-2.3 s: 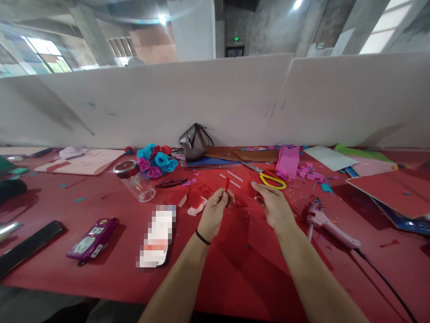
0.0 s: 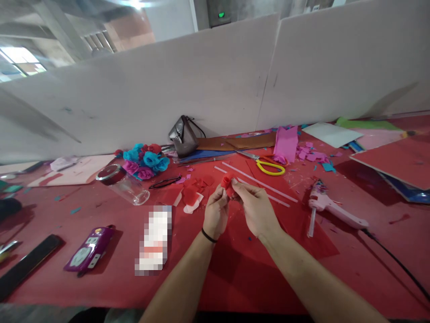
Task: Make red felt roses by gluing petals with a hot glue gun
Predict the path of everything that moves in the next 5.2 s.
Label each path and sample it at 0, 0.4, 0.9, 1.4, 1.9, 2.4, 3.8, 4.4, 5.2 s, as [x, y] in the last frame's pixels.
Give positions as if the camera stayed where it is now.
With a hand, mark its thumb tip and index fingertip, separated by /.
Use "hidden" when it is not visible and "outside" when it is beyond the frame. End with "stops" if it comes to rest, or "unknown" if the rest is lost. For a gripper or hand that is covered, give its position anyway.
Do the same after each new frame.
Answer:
red rose on a stem: [226, 183] [225, 185] [226, 186] [227, 187] [227, 188] [228, 188] [233, 191] [226, 186] [235, 193]
left hand: [230, 194]/[230, 192] [231, 194]/[230, 193] [229, 195]/[227, 200] [229, 196]/[227, 203] [228, 196]/[228, 205] [228, 195]/[228, 202] [230, 198]/[233, 198] [229, 194]/[230, 191] [239, 201]/[235, 202]
right hand: [231, 181]/[231, 196] [235, 193]/[229, 199] [229, 194]/[226, 191] [228, 199]/[227, 190] [228, 202]/[228, 190] [227, 202]/[228, 194] [230, 198]/[227, 198] [229, 197]/[226, 190] [238, 183]/[240, 192]

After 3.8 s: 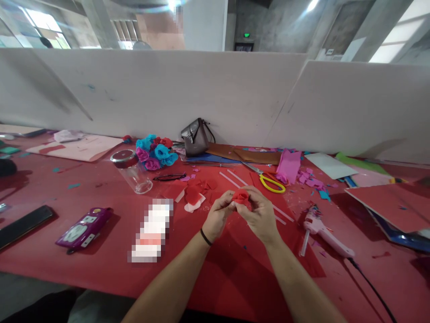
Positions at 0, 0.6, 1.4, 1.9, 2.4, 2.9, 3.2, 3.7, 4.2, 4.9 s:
red rose on a stem: [241, 198] [235, 192] [242, 200] [236, 192] [229, 186] [227, 186] [231, 187] [231, 187] stops
left hand: [237, 204]/[239, 205] [237, 200]/[237, 198] [244, 209]/[238, 209] [239, 201]/[237, 199] [234, 197]/[232, 194] unknown
right hand: [237, 204]/[235, 204] [237, 203]/[235, 195] [249, 191]/[248, 200] [249, 193]/[249, 194] [230, 200]/[230, 201] [232, 200]/[230, 201] [233, 198]/[231, 196] [233, 198]/[230, 196] [234, 198]/[230, 198] [231, 199]/[229, 200]

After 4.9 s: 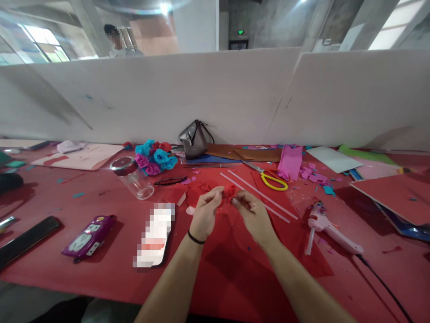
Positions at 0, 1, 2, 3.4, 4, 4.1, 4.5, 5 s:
red rose on a stem: [230, 192] [228, 194] [237, 201] [226, 187] [234, 195] [235, 195] [233, 193] [217, 185]
left hand: [223, 193]/[226, 193] [232, 202]/[230, 199] [237, 205]/[237, 206] [230, 196]/[225, 193] [237, 204]/[233, 198] [237, 204]/[233, 199] [237, 203]/[231, 200] [223, 191]/[217, 192]
right hand: [231, 201]/[229, 202] [230, 201]/[229, 205] [243, 195]/[243, 203] [231, 204]/[230, 199] [240, 195]/[242, 197] [240, 195]/[243, 198] [242, 195]/[243, 199] [294, 210]/[290, 201]

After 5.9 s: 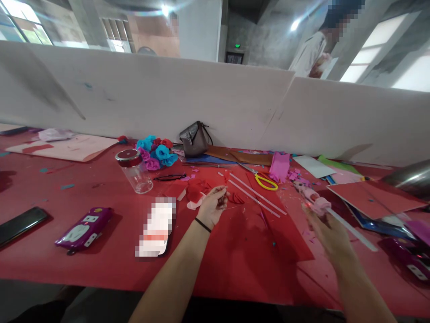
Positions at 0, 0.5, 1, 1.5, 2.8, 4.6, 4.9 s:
red rose on a stem: [225, 183] [228, 183] [227, 187] [230, 192] [234, 191] hidden [184, 163]
pink hot glue gun: [317, 203] [263, 198] [263, 199] [263, 204] [261, 200] hidden [318, 229]
left hand: [228, 190]/[223, 190] [228, 192]/[226, 191] [229, 190]/[224, 192] [232, 192]/[228, 194] [235, 191]/[230, 197] unknown
right hand: [300, 206]/[297, 207] [259, 205]/[252, 208] [258, 206]/[251, 209] [263, 211]/[258, 214] [255, 208]/[257, 218] unknown

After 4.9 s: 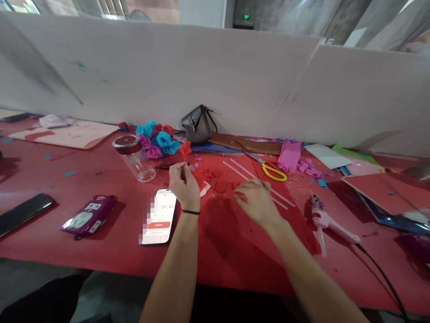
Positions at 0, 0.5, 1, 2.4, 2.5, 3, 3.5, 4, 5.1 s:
red rose on a stem: [185, 150] [181, 154] hidden [225, 168] [230, 170] [233, 169] [234, 171] [234, 171] [240, 172]
red petal: [231, 188] [223, 191] [221, 186] [239, 178] [237, 180] [237, 179] [235, 180] [231, 181] [236, 179]
right hand: [241, 195]/[237, 195] [223, 189]/[223, 191] [224, 182]/[224, 184] [249, 173]/[253, 172] [248, 174]/[252, 173] [251, 172]/[251, 171] [251, 172]/[251, 172] [248, 173]/[248, 173] [247, 178]/[248, 173]

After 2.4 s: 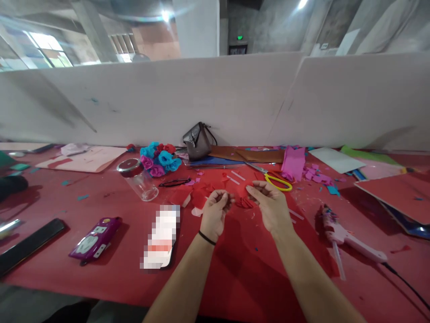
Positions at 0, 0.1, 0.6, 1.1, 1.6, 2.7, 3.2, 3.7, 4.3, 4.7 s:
red rose on a stem: [224, 183] [228, 185] [231, 184] [233, 185] [233, 186] [238, 187] stops
red petal: [243, 190] [241, 192] [241, 191] [238, 192] [234, 194] [240, 192] stops
left hand: [230, 194]/[225, 195] [233, 195]/[228, 196] [236, 196]/[231, 194] [239, 199]/[232, 198] [239, 199]/[232, 197] [238, 199]/[233, 195] [239, 198]/[235, 194] stops
right hand: [247, 188]/[251, 185] [246, 188]/[250, 187] [249, 186]/[250, 185] [249, 187]/[249, 187] [245, 188]/[246, 188] [244, 194]/[246, 187] [239, 195]/[236, 190] [238, 197]/[235, 195] [238, 196]/[236, 194] [237, 196]/[233, 192]

